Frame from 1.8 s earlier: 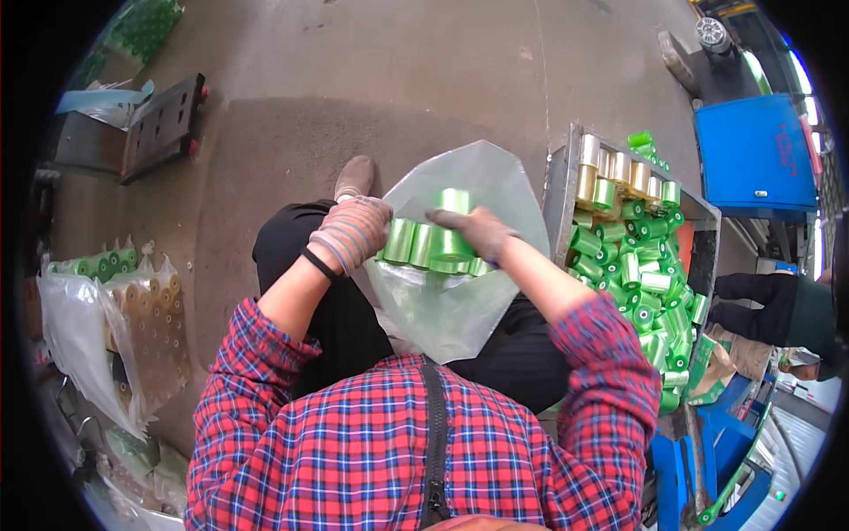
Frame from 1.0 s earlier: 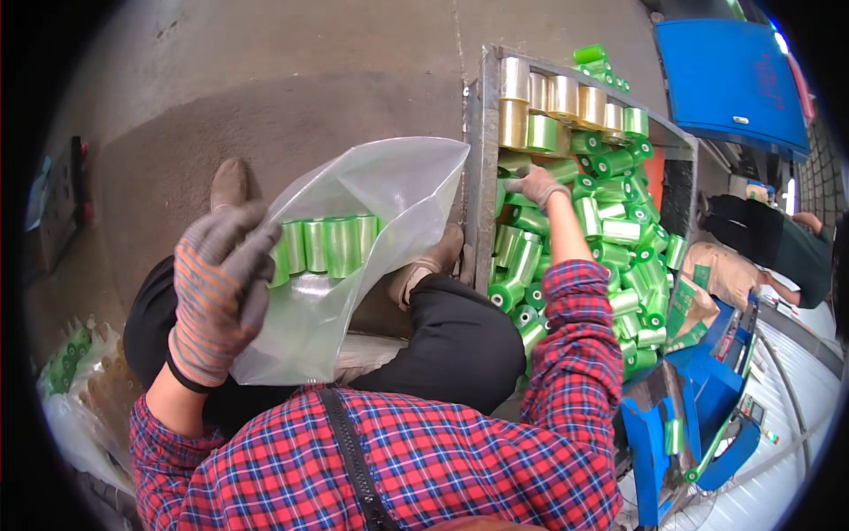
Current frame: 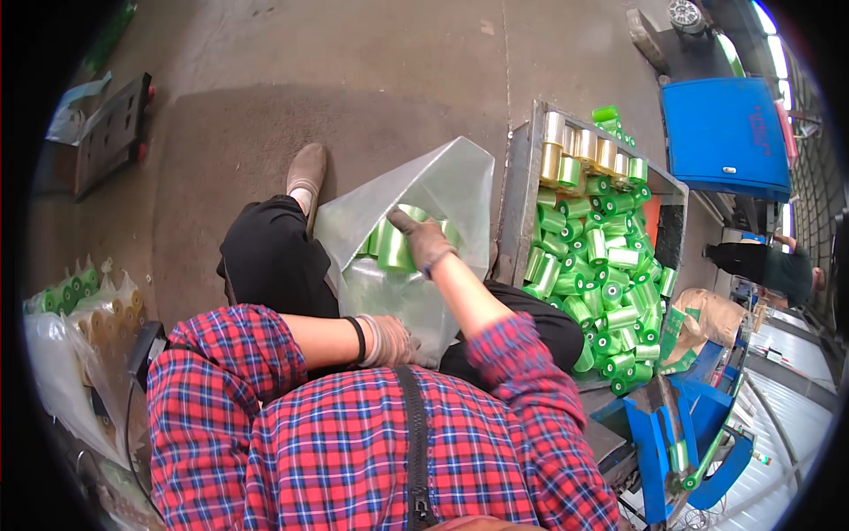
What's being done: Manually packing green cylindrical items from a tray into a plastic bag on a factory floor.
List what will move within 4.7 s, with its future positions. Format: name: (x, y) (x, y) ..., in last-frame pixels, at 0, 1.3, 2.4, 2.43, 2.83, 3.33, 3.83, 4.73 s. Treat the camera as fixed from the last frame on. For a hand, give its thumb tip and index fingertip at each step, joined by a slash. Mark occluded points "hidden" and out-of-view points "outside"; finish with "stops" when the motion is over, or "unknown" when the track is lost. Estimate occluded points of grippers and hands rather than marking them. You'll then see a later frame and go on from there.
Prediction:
clear plastic bag: (405, 246) (432, 239) (410, 238) (417, 239) (419, 242) (400, 231) (401, 247) (446, 244)
green film roll: hidden (537, 331) (387, 229) (394, 231) hidden hidden hidden hidden
green film roll: hidden hidden hidden hidden (598, 339) (593, 344) (392, 241) hidden
left hand: (404, 367)/(425, 359) (371, 310)/(367, 281) (357, 180)/(352, 180) (358, 175)/(355, 175) (351, 158)/(360, 138) (411, 295)/(392, 273) (313, 220)/(319, 184) (427, 245)/(416, 193)
right hand: (406, 217)/(424, 226) (519, 327)/(536, 345) (373, 233)/(395, 231) (375, 237)/(392, 234) (593, 321)/(612, 330) (615, 359)/(604, 340) (376, 236)/(401, 222) (517, 249)/(537, 246)

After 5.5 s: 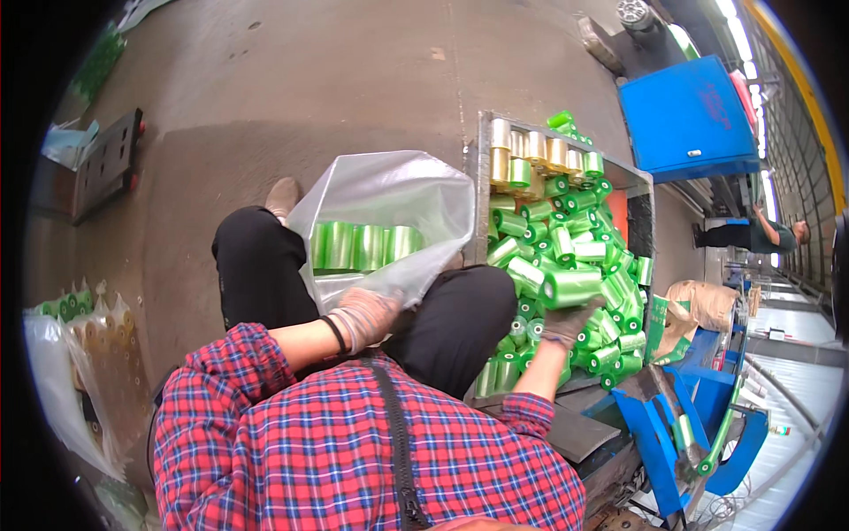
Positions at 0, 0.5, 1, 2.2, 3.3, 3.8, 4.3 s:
clear plastic bag: (381, 228) (376, 246) (371, 240) (433, 238) (366, 241) (361, 249) (361, 249)
green film roll: (572, 287) (402, 244) (422, 247) hidden hidden hidden hidden
green film roll: hidden hidden hidden (506, 256) (330, 239) hidden hidden
green film roll: hidden hidden hidden hidden hidden (483, 231) (519, 213)
left hand: (381, 322)/(397, 291) (395, 354)/(401, 349) (284, 257)/(294, 211) (511, 235)/(511, 177) (398, 350)/(409, 339) (425, 238)/(451, 216) (498, 235)/(526, 183)
right hand: (603, 299)/(583, 272) (383, 234)/(413, 236) (455, 276)/(455, 223) (513, 234)/(536, 225) (329, 268)/(321, 223) (479, 233)/(490, 239) (508, 265)/(507, 272)

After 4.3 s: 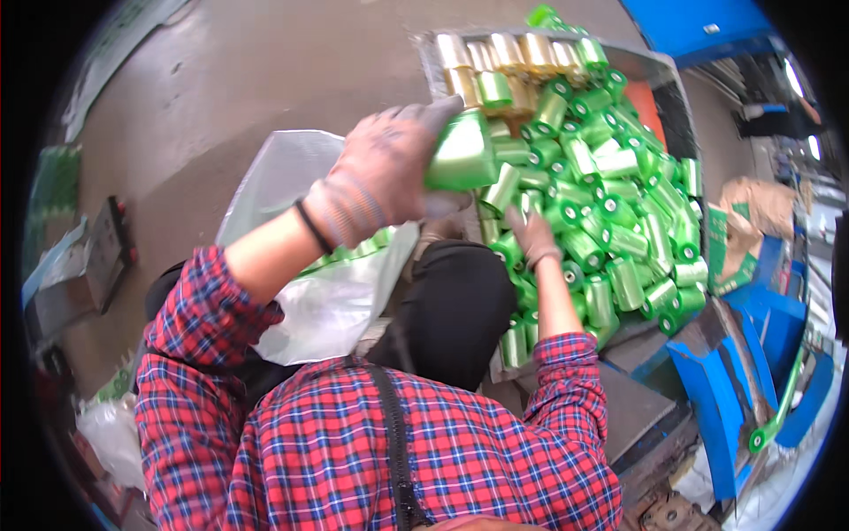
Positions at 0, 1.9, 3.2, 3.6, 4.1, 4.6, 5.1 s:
clear plastic bag: (318, 252) (318, 252) (339, 237) (325, 251) (311, 252) (317, 244) (302, 239)
green film roll: (529, 208) (473, 123) (289, 256) (268, 253) (268, 264) (256, 264) (256, 264)
green film roll: (482, 130) (482, 130) (482, 130) (484, 134) (486, 138) (476, 199) (332, 234)
left hand: (440, 194)/(453, 107) (477, 133)/(490, 94) (298, 257)/(289, 234) (287, 263)/(284, 236) (298, 286)/(281, 246) (375, 329)/(405, 306) (229, 260)/(228, 228)
right hand: (510, 205)/(516, 212) (476, 164)/(482, 133) (315, 271)/(288, 227) (453, 112)/(467, 114) (487, 136)/(470, 141) (506, 167)/(466, 137) (389, 223)/(386, 156)

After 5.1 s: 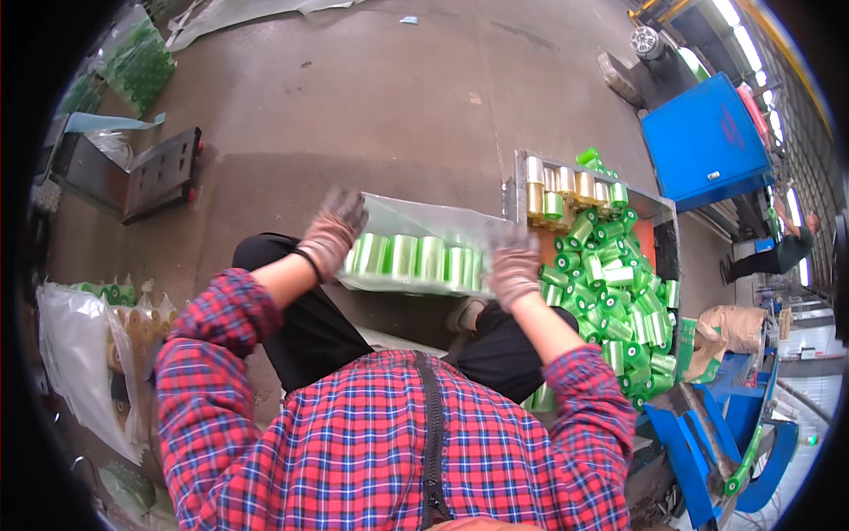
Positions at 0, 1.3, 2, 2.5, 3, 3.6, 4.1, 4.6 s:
clear plastic bag: (418, 250) (427, 244) (444, 261) (480, 256) (429, 269) (448, 242) (394, 216) (397, 208)
left hand: (350, 236)/(358, 214) (308, 191)/(309, 199) (412, 317)/(405, 306) (446, 268)/(461, 240) (412, 293)/(427, 273) (364, 233)/(370, 185) (328, 212)/(340, 183) (335, 195)/(334, 167)
right hand: (476, 266)/(493, 221) (544, 242)/(544, 247) (548, 239)/(547, 259) (541, 242)/(542, 261) (471, 250)/(473, 245) (457, 286)/(462, 261) (372, 282)/(373, 239) (398, 284)/(394, 233)

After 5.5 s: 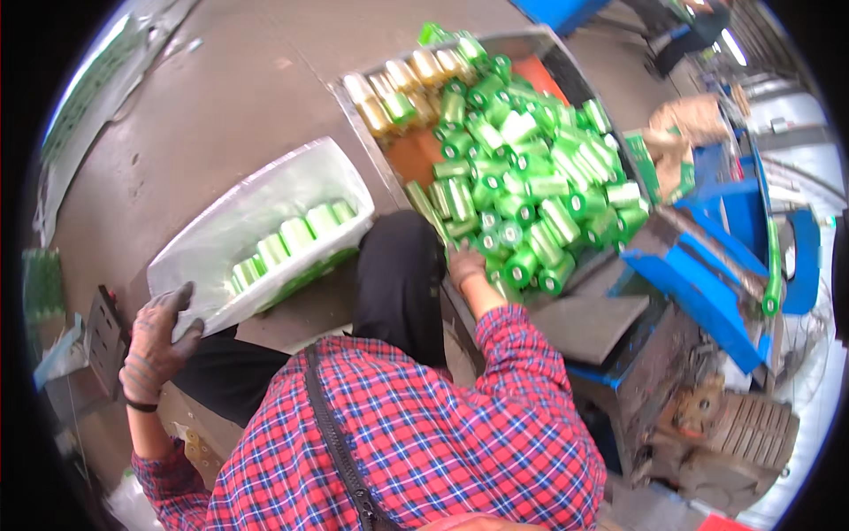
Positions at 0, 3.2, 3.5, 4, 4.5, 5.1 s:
clear plastic bag: (265, 239) (272, 261) (272, 261) (272, 261) (272, 261) (285, 252)
green film roll: hidden (595, 173) (532, 163) hidden hidden hidden
green film roll: hidden hidden hidden (521, 136) (491, 187) (302, 241)
left hand: (197, 327)/(188, 285) (141, 345)/(139, 339) (149, 330)/(147, 325) (143, 346)/(139, 344) (172, 285)/(152, 265) (347, 328)/(330, 310)
right hand: (461, 268)/(457, 244) (591, 161)/(600, 177) (523, 161)/(543, 159) (515, 124)/(543, 139) (519, 175)/(499, 167) (306, 226)/(312, 219)

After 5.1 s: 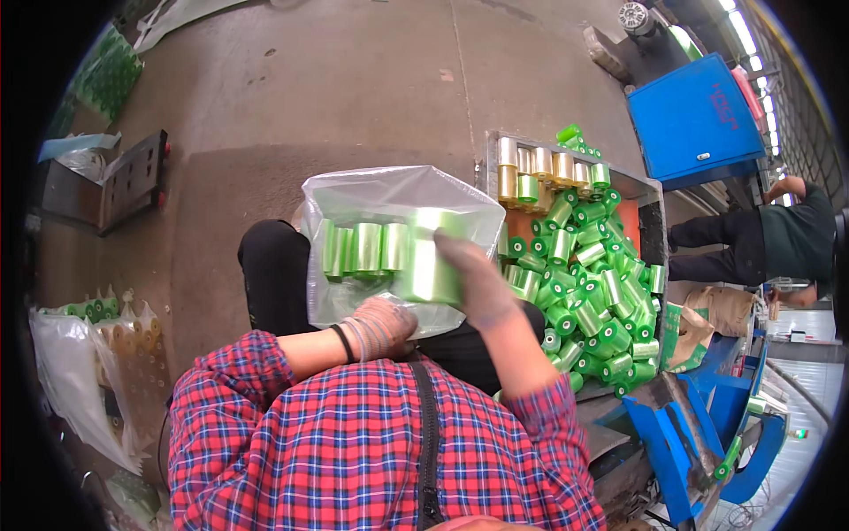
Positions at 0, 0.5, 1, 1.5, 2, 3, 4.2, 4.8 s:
clear plastic bag: (398, 250) (392, 252) (390, 243) (390, 243) (390, 243) (376, 237) (386, 243) (382, 241)
green film roll: hidden hidden hidden (539, 310) (426, 239) (315, 244) (315, 244) hidden
green film roll: hidden hidden hidden hidden (510, 295) (354, 249) (352, 245) hidden
green film roll: hidden hidden hidden hidden hidden hidden (553, 273) (387, 253)
left hand: (417, 345)/(406, 322) (433, 346)/(408, 333) (283, 252)/(287, 201) (507, 233)/(521, 178) (450, 262)/(457, 225) (350, 326)/(353, 312) (366, 305)/(382, 295) (353, 279)/(366, 220)
right hand: (448, 249)/(443, 241) (429, 240)/(459, 233) (520, 217)/(530, 202) (530, 300)/(538, 297) (500, 298)/(505, 282) (344, 230)/(376, 229) (587, 264)/(550, 232) (384, 274)/(377, 221)

